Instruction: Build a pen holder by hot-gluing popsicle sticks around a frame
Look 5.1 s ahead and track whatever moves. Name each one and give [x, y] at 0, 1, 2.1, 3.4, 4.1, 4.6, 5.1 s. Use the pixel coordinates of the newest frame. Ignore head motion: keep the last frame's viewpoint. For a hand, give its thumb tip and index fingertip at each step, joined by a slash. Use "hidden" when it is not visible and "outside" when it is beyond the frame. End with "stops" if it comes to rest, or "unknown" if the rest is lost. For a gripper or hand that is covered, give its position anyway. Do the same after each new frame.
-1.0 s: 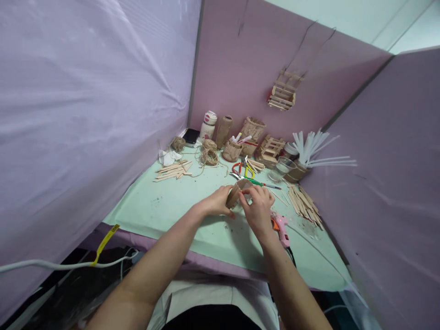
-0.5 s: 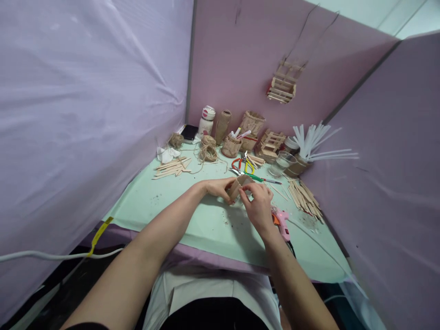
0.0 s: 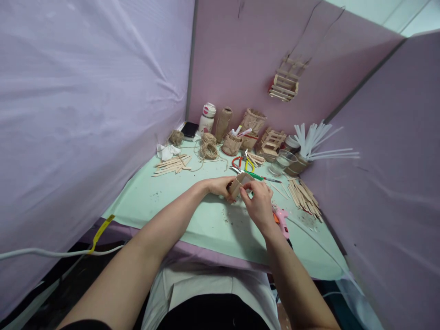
left hand: [233, 204]/[240, 189] [232, 207]/[244, 183] [236, 205]/[244, 187] [235, 203]/[245, 181] [234, 196]/[240, 176] [241, 198]/[243, 175] unknown
right hand: [242, 187]/[243, 190] [243, 203]/[258, 184] [248, 191]/[244, 187] [237, 195]/[261, 179] [238, 196]/[261, 180] [248, 200]/[260, 183] [327, 181]/[324, 177]

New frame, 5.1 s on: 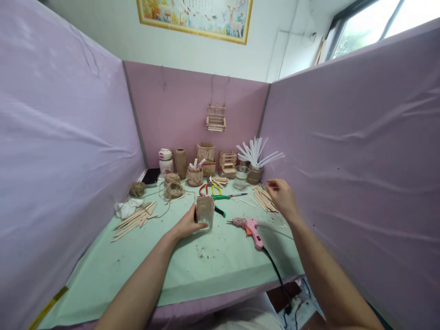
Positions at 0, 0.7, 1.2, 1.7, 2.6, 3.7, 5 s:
pink hot glue gun: [250, 227] [250, 227] [250, 227] [250, 227] [250, 227] [250, 227] [239, 229]
wooden popsicle stick: hidden hidden hidden hidden hidden [201, 218] [186, 218]
right hand: [267, 185]/[265, 182] [264, 167]/[266, 167] [251, 195]/[252, 193] unknown

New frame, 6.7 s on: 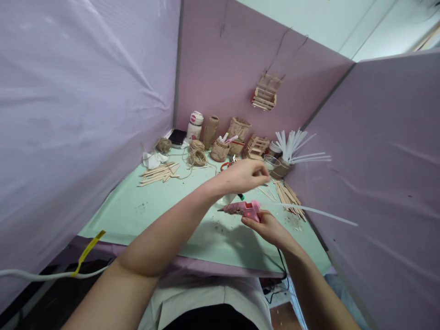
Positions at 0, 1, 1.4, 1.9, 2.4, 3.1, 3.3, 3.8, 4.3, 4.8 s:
pink hot glue gun: [248, 210] [260, 208] [256, 204] [248, 201] [248, 200] [246, 200] [246, 200] [246, 202] [246, 203] [245, 206]
wooden popsicle stick: hidden hidden hidden [204, 186] [213, 194] [213, 197] [212, 196] [211, 193] [210, 188] [210, 187]
left hand: [270, 180]/[267, 182] [300, 199]/[288, 199] [226, 160]/[232, 162] [216, 176]/[217, 175] [213, 177]/[213, 176] [213, 178]/[214, 178] [213, 178]/[214, 177] [211, 175]/[211, 174] [209, 172]/[208, 171] [207, 169]/[207, 169]
right hand: [242, 218]/[242, 222] [249, 212]/[260, 222] [249, 212]/[259, 222] [239, 207]/[243, 219] [240, 206]/[239, 215] [237, 205]/[244, 219] [237, 206]/[247, 220] [238, 207]/[247, 222] [239, 209]/[244, 222] [239, 213]/[241, 221]

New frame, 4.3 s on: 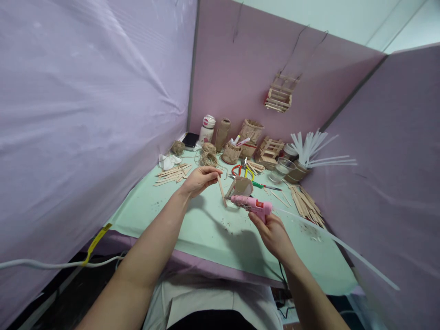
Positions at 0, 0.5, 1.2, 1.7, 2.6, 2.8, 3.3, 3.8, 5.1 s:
pink hot glue gun: [257, 206] [257, 209] [263, 215] [258, 220] stops
wooden popsicle stick: [221, 190] [221, 188] [223, 192] [227, 192] [229, 194] [229, 194] [230, 195] [234, 194] hidden
left hand: [220, 174]/[220, 172] [218, 171]/[218, 170] [227, 179]/[227, 177] [233, 184]/[232, 183] [234, 186]/[235, 186] [234, 187]/[235, 187] [235, 188]/[236, 188] [235, 189]/[238, 186] [231, 207]/[236, 191]
right hand: [250, 212]/[255, 225] [250, 216]/[253, 225] [261, 220]/[268, 225] [255, 205]/[260, 196] [244, 197]/[254, 177] [243, 197]/[254, 177] [243, 197]/[248, 179] [246, 194]/[243, 189] [247, 194]/[244, 191]

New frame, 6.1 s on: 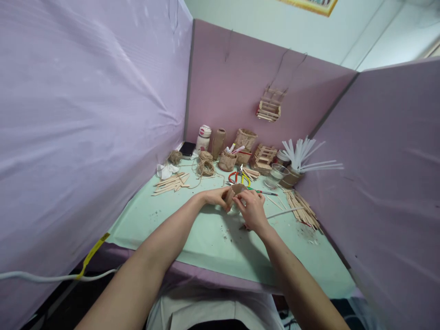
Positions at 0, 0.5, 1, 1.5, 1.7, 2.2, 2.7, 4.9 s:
left hand: [230, 212]/[233, 200] [230, 214]/[235, 202] [228, 213]/[237, 198] [228, 214]/[236, 197] [229, 213]/[236, 192] [232, 211]/[237, 192] [231, 214]/[239, 196] unknown
right hand: [235, 195]/[235, 201] [235, 198]/[234, 199] [235, 197]/[235, 199] [235, 199]/[234, 197] [236, 200]/[235, 197] [235, 195]/[235, 197] [234, 196]/[234, 198] [249, 202]/[253, 188]

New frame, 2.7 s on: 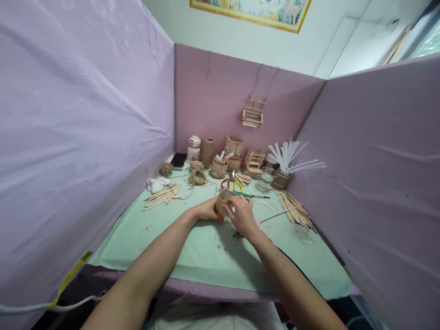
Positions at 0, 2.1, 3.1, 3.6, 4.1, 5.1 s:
right hand: [225, 203]/[225, 206] [238, 209]/[241, 194] [232, 215]/[240, 193] [232, 214]/[239, 197] [229, 188]/[231, 190] [229, 190]/[230, 192]

